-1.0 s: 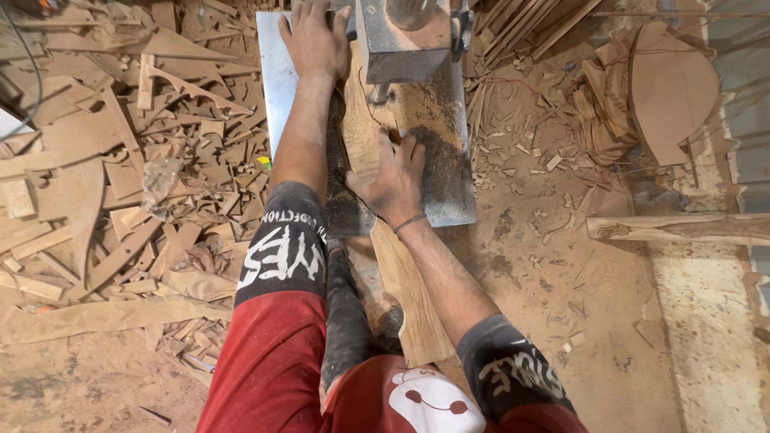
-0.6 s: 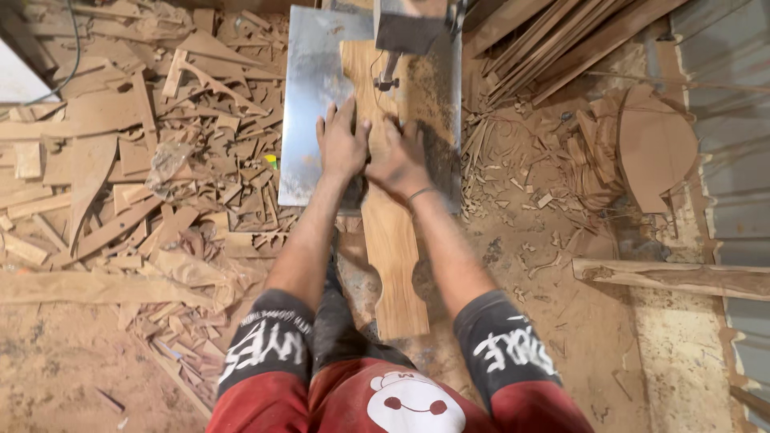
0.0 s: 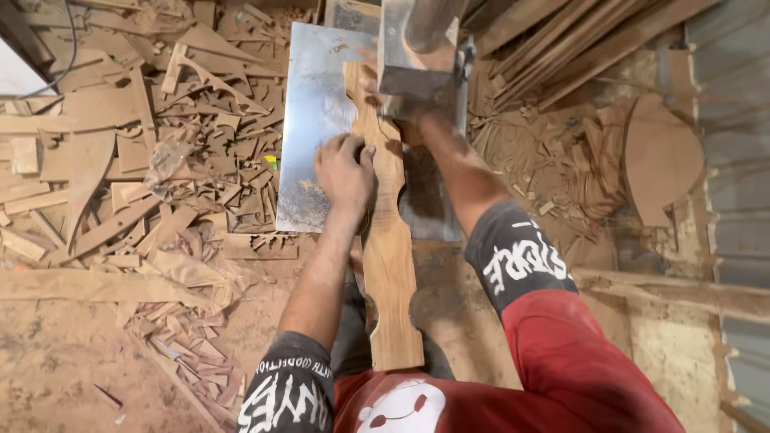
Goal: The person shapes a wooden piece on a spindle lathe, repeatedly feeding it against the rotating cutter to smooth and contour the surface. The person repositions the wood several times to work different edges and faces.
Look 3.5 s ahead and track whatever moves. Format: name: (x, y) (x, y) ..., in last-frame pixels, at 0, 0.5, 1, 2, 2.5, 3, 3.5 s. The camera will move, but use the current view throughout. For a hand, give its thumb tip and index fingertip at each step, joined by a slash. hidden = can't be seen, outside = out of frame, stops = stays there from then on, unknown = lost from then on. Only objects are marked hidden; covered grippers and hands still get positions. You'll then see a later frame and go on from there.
long contoured wooden board: (385, 204) (386, 202) (386, 194) (356, 200) (334, 203) (324, 198) (324, 191)
left hand: (370, 149)/(359, 138) (406, 181)/(365, 155) (406, 178)/(365, 154) (390, 182)/(357, 140) (375, 180)/(352, 134) (371, 180)/(352, 132) (368, 175)/(350, 125)
right hand: (369, 84)/(373, 58) (353, 90)/(346, 69) (352, 96)/(349, 69) (370, 117)/(389, 107) (382, 122)/(396, 116) (381, 118)/(395, 112) (378, 116)/(392, 115)

